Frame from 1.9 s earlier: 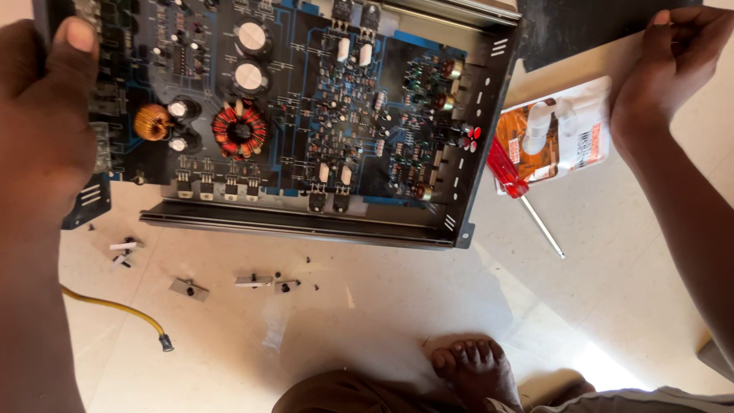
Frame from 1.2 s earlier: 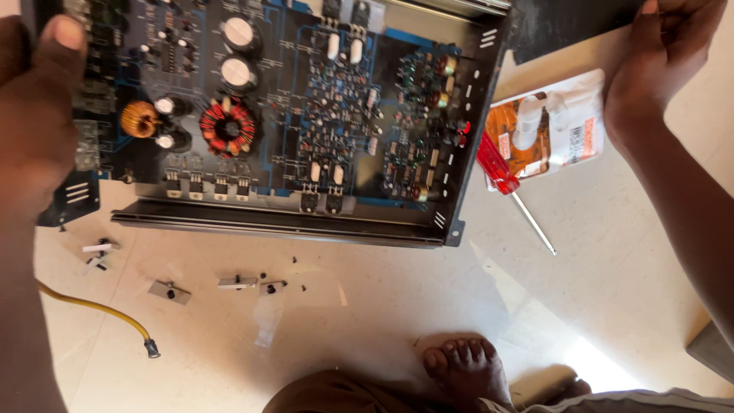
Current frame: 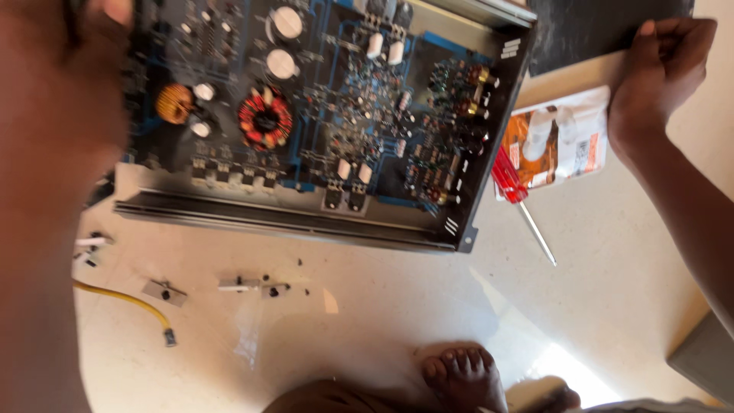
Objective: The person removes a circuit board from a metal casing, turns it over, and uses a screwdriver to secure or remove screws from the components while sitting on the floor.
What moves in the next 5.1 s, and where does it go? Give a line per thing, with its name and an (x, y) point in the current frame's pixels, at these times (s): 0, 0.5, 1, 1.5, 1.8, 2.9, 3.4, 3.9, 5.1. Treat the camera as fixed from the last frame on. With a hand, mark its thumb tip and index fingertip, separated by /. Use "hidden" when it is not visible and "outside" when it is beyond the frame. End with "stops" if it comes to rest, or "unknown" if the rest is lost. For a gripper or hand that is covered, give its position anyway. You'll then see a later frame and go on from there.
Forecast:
open amplifier casing with circuit board: (304, 101) (320, 93) (321, 91) (326, 94) (337, 87) (345, 70) (335, 53) (320, 76) (320, 76)
small metal clamp with screw: (239, 285) (239, 285) (239, 285) (239, 285) (239, 285) (239, 285) (239, 285) (239, 285) (273, 283)
left hand: (112, 7)/(106, 31) (160, 11)/(128, 49) (159, 14)/(134, 58) (155, 23)/(140, 67) (162, 29)/(141, 50) (144, 17)/(125, 41) outside (349, 295)/(344, 281) (260, 291)/(264, 275)
right hand: (649, 38)/(657, 44) (647, 32)/(655, 33) (641, 29)/(648, 30) (635, 23)/(645, 28) (625, 20)/(630, 17) (631, 18)/(629, 16) (634, 4)/(645, 3) outside (553, 190)/(574, 154)

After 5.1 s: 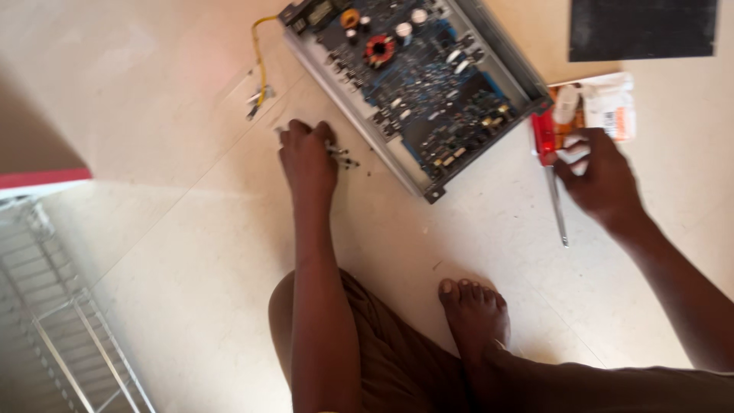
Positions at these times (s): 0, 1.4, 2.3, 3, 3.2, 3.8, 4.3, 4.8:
red-handled screwdriver: (548, 164) (651, 79) (590, 87) (577, 82) (548, 87) (482, 86) (448, 63) (437, 62)
small metal clamp with screw: (331, 149) (443, 79) (453, 78) (438, 88) (425, 106) (389, 118) (389, 111) (386, 111)
left hand: (321, 150)/(331, 137) (454, 88)/(440, 79) (464, 87)/(450, 80) (453, 101)/(431, 84) (443, 121)/(422, 85) (401, 134)/(379, 106) (403, 123)/(379, 100) (398, 120)/(376, 99)
right hand: (551, 158)/(570, 135) (684, 106)/(718, 60) (645, 92)/(674, 59) (627, 96)/(715, 44) (591, 102)/(667, 51) (513, 91)/(562, 40) (467, 60)/(507, 8) (449, 65)/(488, 15)

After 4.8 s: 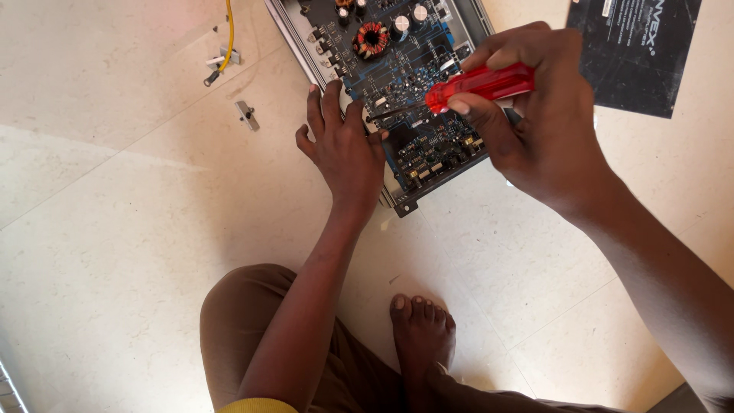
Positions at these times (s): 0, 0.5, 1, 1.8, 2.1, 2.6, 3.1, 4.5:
red-handled screwdriver: (447, 95) (416, 75) (410, 72) (388, 73) (379, 78) (376, 81) (380, 87) (384, 90)
right hand: (457, 101)/(509, 63) (410, 90)/(438, 28) (401, 87)/outside (385, 93)/outside (376, 102)/outside (366, 109)/(364, 12) (364, 117)/(374, 14) (371, 124)/(366, 7)

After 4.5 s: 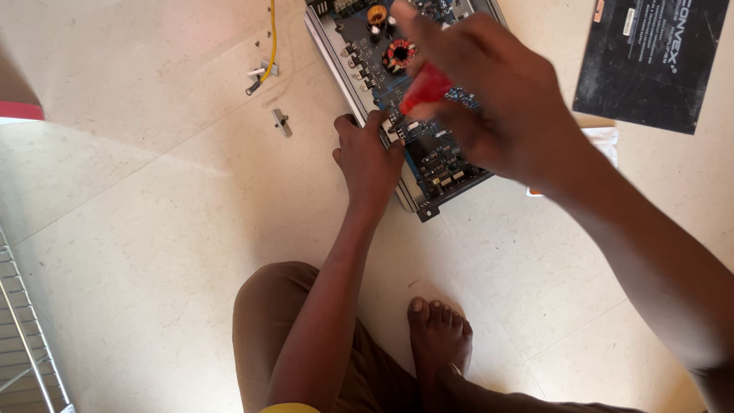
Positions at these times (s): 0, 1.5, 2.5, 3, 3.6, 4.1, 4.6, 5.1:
red-handled screwdriver: (417, 96) (427, 102) (412, 95) (409, 98) (404, 94) (407, 92) (441, 104) (452, 97)
left hand: (397, 143)/(382, 110) (396, 143)/(382, 111) (395, 143)/(381, 110) (389, 143)/(377, 109) (390, 143)/(373, 113) (388, 147)/(371, 115) (405, 156)/(384, 122) (405, 158)/(383, 126)
right hand: (402, 128)/(406, 22) (412, 117)/(402, 30) (402, 99)/(404, 31) (390, 107)/(387, 42) (408, 103)/(374, 38) (399, 112)/(387, 42) (408, 112)/(426, 128) (400, 80)/(432, 110)

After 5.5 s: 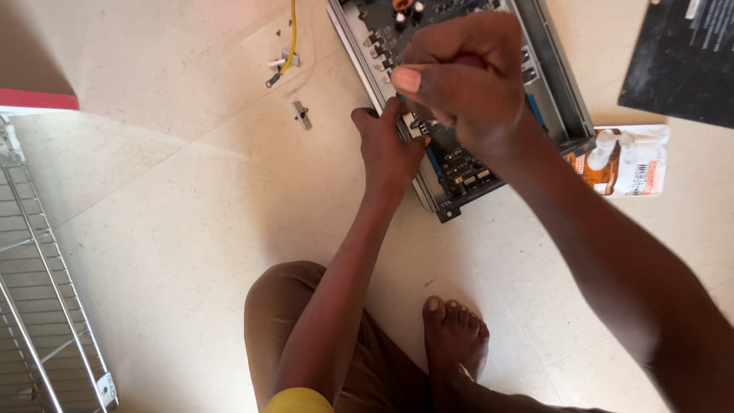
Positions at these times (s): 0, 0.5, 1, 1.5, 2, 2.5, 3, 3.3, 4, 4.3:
red-handled screwdriver: (461, 64) (449, 77) (410, 98) hidden hidden hidden (409, 80) (474, 164) (615, 349) (623, 370)
small metal clamp with screw: (412, 126) hidden hidden hidden hidden hidden hidden hidden (391, 124) (391, 124)
left hand: (424, 139)/(407, 105) (420, 138)/(401, 108) (444, 126)/(415, 101) (436, 111)/(425, 129) (435, 125)/(415, 118) (427, 117)/(420, 117) (438, 115)/(427, 110) (438, 121)/(426, 107) (355, 151)/(338, 163) (350, 151)/(337, 168)
right hand: (399, 65)/(428, 98) (381, 124)/(439, 115) (398, 49)/(419, 117) (387, 96)/(448, 121) (385, 111)/(426, 112) (390, 81)/(409, 121) (382, 101)/(415, 117) (385, 99)/(418, 129) outside/(717, 408) outside

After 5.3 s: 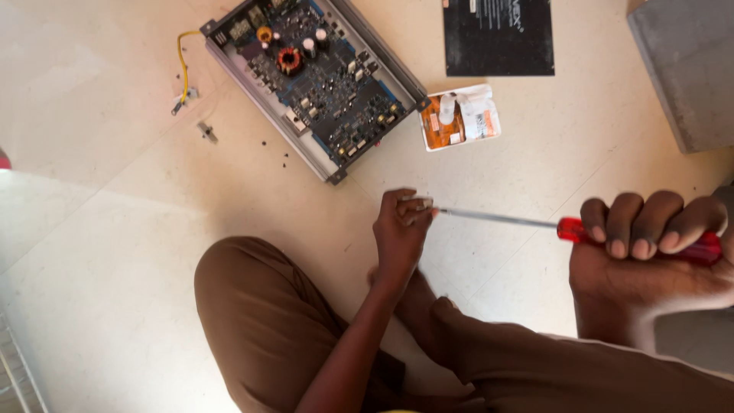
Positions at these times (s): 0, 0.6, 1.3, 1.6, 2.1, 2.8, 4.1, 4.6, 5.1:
red-handled screwdriver: (576, 229) (541, 204) (532, 204) (528, 206) (528, 199) (508, 168) outside outside outside
small metal clamp with screw: (425, 204) (416, 187) (411, 185) (409, 183) (408, 180) (408, 186) (344, 1) stops
left hand: (434, 209)/(414, 191) (423, 198)/(395, 173) (417, 194)/(399, 177) (414, 192)/(397, 176) (413, 189)/(395, 174) (411, 191)/(406, 177) (351, 10)/outside (351, 15)/outside (349, 14)/outside
right hand: outside/(660, 259) (690, 200)/(615, 222) (677, 203)/(603, 227) (672, 204)/(599, 229) (660, 193)/(598, 223) (625, 147)/(593, 141) outside unknown

